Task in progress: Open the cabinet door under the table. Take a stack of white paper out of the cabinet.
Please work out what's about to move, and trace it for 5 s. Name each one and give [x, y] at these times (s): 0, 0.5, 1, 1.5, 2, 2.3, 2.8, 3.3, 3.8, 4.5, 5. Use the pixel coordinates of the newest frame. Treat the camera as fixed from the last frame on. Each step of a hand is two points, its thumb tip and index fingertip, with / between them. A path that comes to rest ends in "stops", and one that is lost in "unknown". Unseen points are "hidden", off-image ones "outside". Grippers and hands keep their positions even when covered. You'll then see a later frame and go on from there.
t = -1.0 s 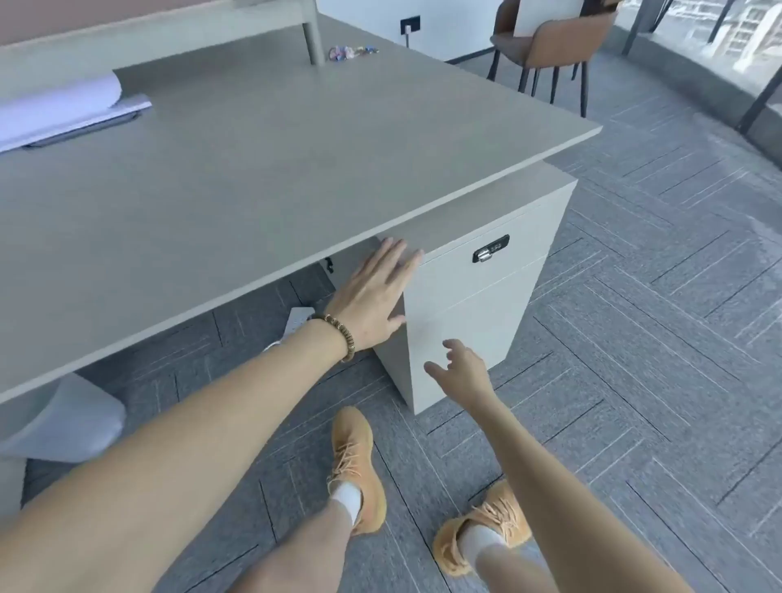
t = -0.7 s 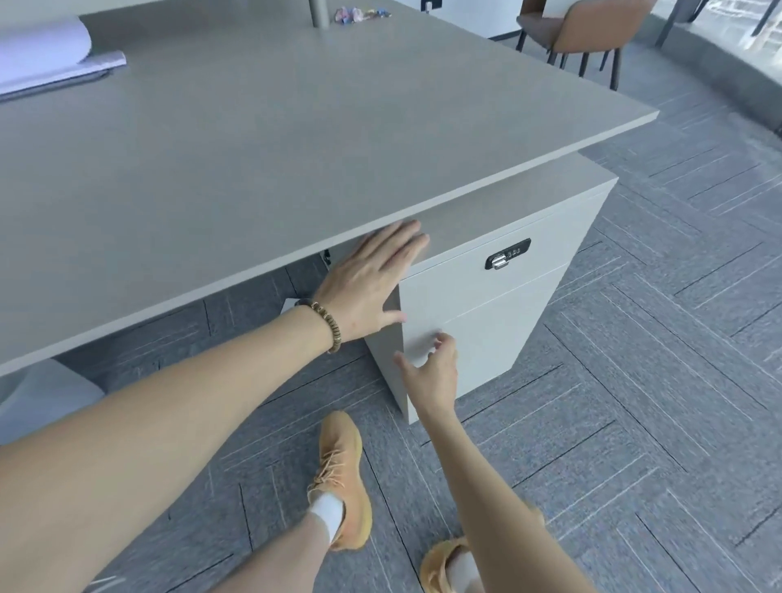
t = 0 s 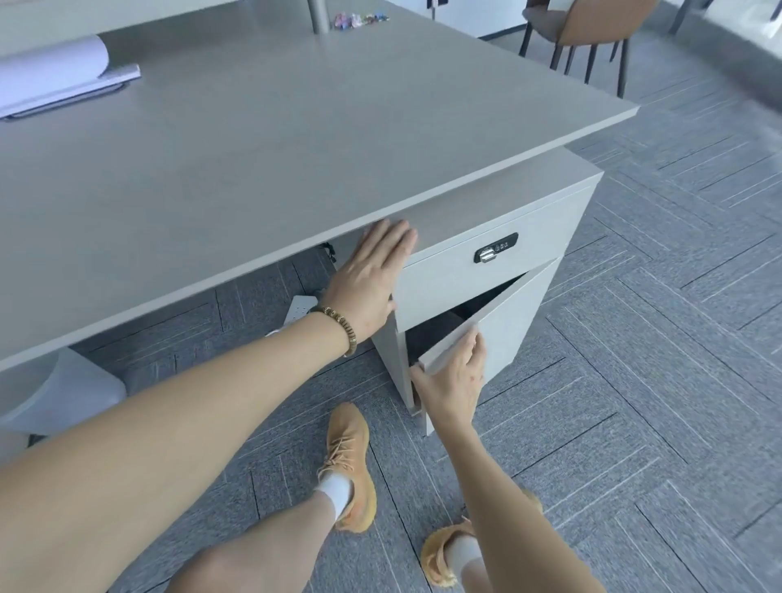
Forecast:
gray cabinet door: [491, 340] [534, 369] [593, 357] [621, 367] stops
stack of white paper: hidden [448, 344] [448, 344] [448, 344] [448, 344] [448, 344] [444, 342] [447, 353] [450, 371] [493, 405] [585, 436]
left hand: [394, 299]/[406, 225] [433, 336]/[406, 238] [441, 331]/[405, 246] [450, 333]/[423, 265] [461, 372]/[443, 344] [458, 382]/[435, 373] [451, 379]/[419, 358] [455, 395]/[421, 377] [447, 402]/[430, 412] [477, 441]/[471, 432] [490, 508]/[482, 454]
right hand: [412, 362]/[473, 325] [571, 445]/[584, 376] [603, 373]/[683, 341] [535, 370]/[576, 336] [487, 375]/[503, 362] [478, 368]/[491, 357] [464, 350]/[477, 331] [477, 374]/[490, 371] [480, 387]/[484, 390] [536, 438]/[544, 437] [739, 577]/[720, 544]

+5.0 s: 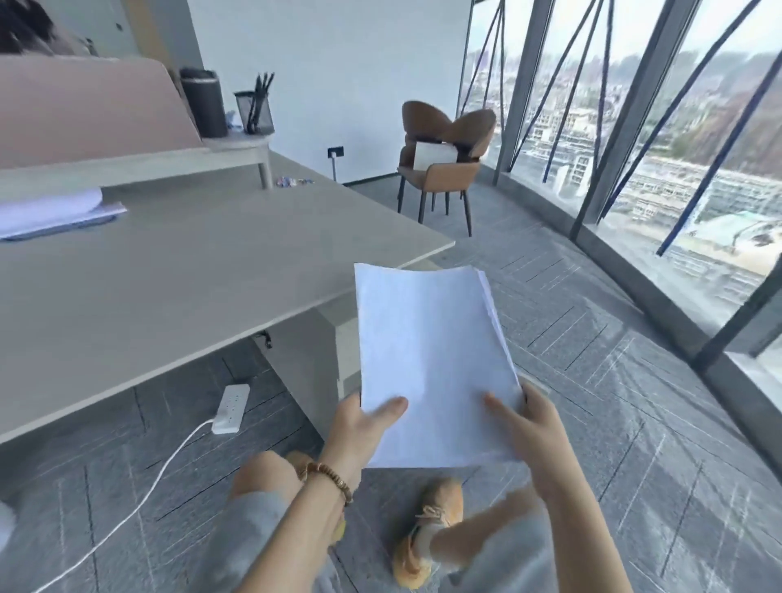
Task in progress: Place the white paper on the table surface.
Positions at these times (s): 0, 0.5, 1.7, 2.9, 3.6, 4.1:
stack of white paper: [434, 364] [347, 261] [242, 184] [256, 190] [304, 217] [316, 210]
left hand: [404, 402]/[399, 388] [307, 287]/[307, 278] [207, 192]/[197, 183] [242, 229]/[237, 223] [285, 223]/[274, 227] [298, 214]/[280, 222]
right hand: [483, 396]/[488, 402] [391, 263]/[396, 253] [271, 155]/[277, 148] [283, 205]/[290, 200] [324, 212]/[337, 217] [335, 201]/[352, 205]

